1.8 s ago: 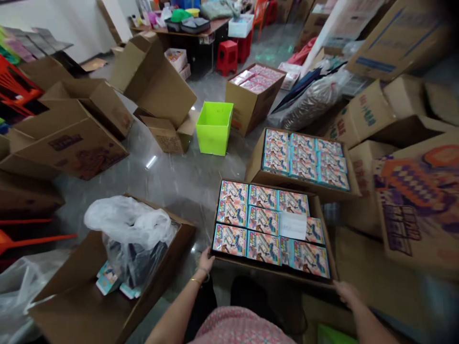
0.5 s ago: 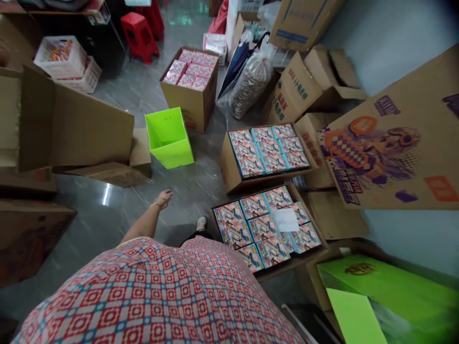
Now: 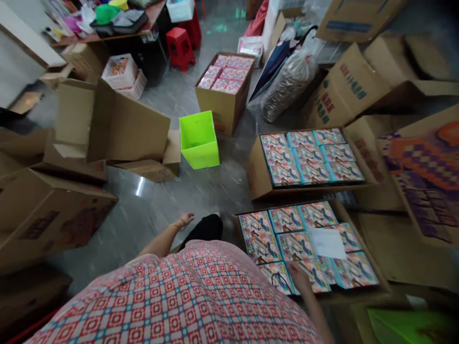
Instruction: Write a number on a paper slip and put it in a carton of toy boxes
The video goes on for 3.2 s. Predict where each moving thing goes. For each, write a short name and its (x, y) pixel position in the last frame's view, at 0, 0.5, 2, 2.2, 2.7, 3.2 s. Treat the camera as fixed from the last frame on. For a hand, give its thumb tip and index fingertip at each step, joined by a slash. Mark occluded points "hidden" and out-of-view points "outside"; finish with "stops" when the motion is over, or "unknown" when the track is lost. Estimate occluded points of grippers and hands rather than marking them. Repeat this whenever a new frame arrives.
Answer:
carton of blue-edged toy boxes: (310, 161) (310, 161) (304, 154) (298, 151) (279, 143) (285, 136)
left hand: (197, 216)/(195, 215) (176, 182)/(175, 181) (263, 133)/(262, 132) (261, 128)/(259, 128) (249, 118)/(245, 121) (261, 116)/(258, 119)
right hand: (287, 264)/(281, 269) (246, 185)/(243, 188) (262, 162)/(264, 165) (256, 157)/(257, 159) unknown

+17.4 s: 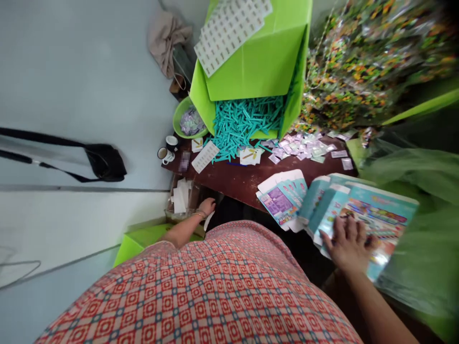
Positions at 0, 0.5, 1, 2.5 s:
left hand: (219, 205)/(219, 202) (222, 193)/(229, 187) (235, 168)/(238, 164) (52, 206)/(51, 199)

